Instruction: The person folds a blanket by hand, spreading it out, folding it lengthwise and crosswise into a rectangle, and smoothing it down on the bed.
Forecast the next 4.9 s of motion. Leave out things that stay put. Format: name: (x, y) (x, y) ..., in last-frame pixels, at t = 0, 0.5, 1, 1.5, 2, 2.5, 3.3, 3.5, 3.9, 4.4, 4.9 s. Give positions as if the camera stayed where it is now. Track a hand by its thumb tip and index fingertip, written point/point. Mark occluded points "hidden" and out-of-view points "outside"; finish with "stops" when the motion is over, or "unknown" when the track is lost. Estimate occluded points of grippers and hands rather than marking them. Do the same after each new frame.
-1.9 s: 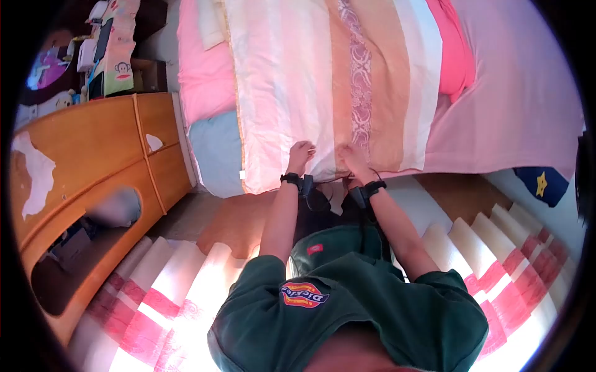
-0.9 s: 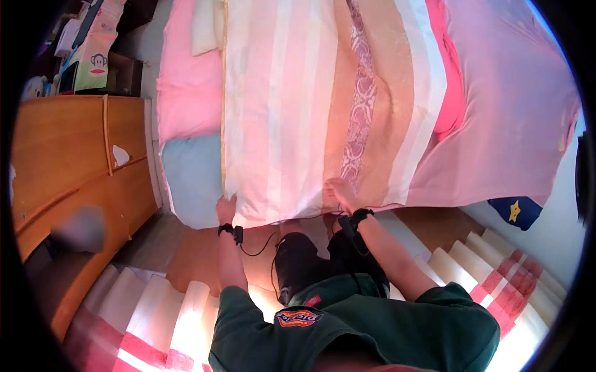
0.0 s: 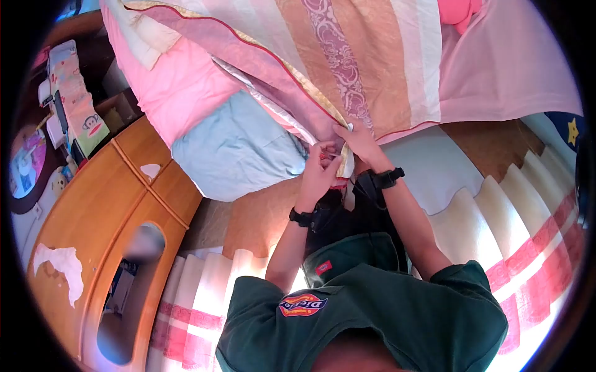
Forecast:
pink striped blanket: (321, 56) (322, 62) (341, 62) (358, 53) (360, 68) (375, 73) (369, 75) (358, 69) (353, 67) (359, 75) (369, 74)
left hand: (339, 159)/(334, 146) (342, 149)/(335, 148) (349, 132)/(338, 123) (333, 100)/(305, 103) (332, 118)/(315, 125) (350, 149)/(349, 140) (322, 142)/(324, 139) (313, 144)/(310, 138) (319, 123)/(305, 120) (304, 135)/(302, 134) (311, 145)/(299, 134)
right hand: (335, 126)/(334, 123) (344, 137)/(336, 125) (405, 112)/(399, 101) (442, 77)/(444, 76) (448, 86)/(448, 85) (467, 84)/(464, 85) (456, 87)/(457, 89) (441, 90)/(442, 92) (424, 91)/(426, 84) (437, 100)/(435, 100) (461, 120)/(450, 123)

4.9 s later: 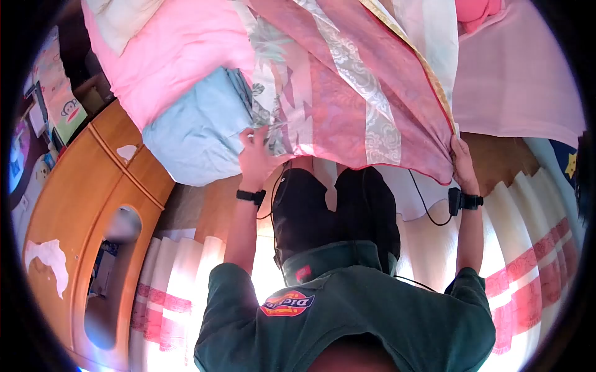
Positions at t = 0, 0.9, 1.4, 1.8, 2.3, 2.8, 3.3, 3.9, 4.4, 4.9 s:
pink striped blanket: (349, 70) (308, 57) (311, 35) (315, 9) (320, 15) outside outside outside hidden hidden
left hand: (276, 144)/(264, 131) (232, 191)/(236, 181) (245, 176)/(250, 170) (265, 149)/(270, 144) (277, 126)/(277, 120) outside outside unknown
right hand: (453, 134)/(439, 135) (473, 159)/(456, 154) (457, 135)/(451, 134) (437, 121)/(435, 125) (416, 103)/(418, 95) (350, 12)/outside (362, 12)/outside outside/(419, 0) unknown

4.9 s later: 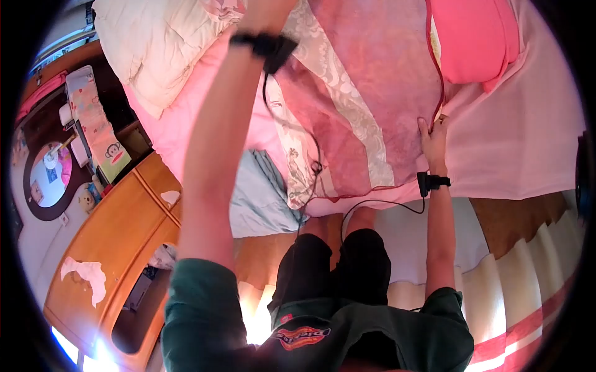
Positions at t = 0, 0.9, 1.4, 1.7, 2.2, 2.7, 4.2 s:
pink striped blanket: hidden (335, 72) (347, 86) (347, 97) (349, 109) (356, 114) (363, 123)

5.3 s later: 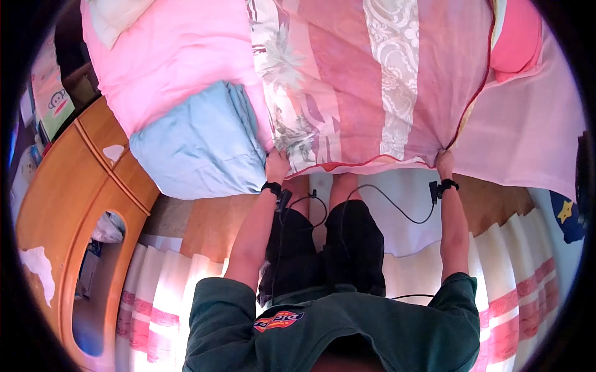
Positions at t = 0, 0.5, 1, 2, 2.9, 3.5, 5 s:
pink striped blanket: (368, 70) (367, 39) outside outside outside outside outside
left hand: (284, 148)/(279, 152) (287, 154)/(278, 152) (265, 57)/(253, 51) unknown
right hand: (441, 148)/(442, 154) (434, 146)/(441, 142) (514, 41)/(518, 30) unknown

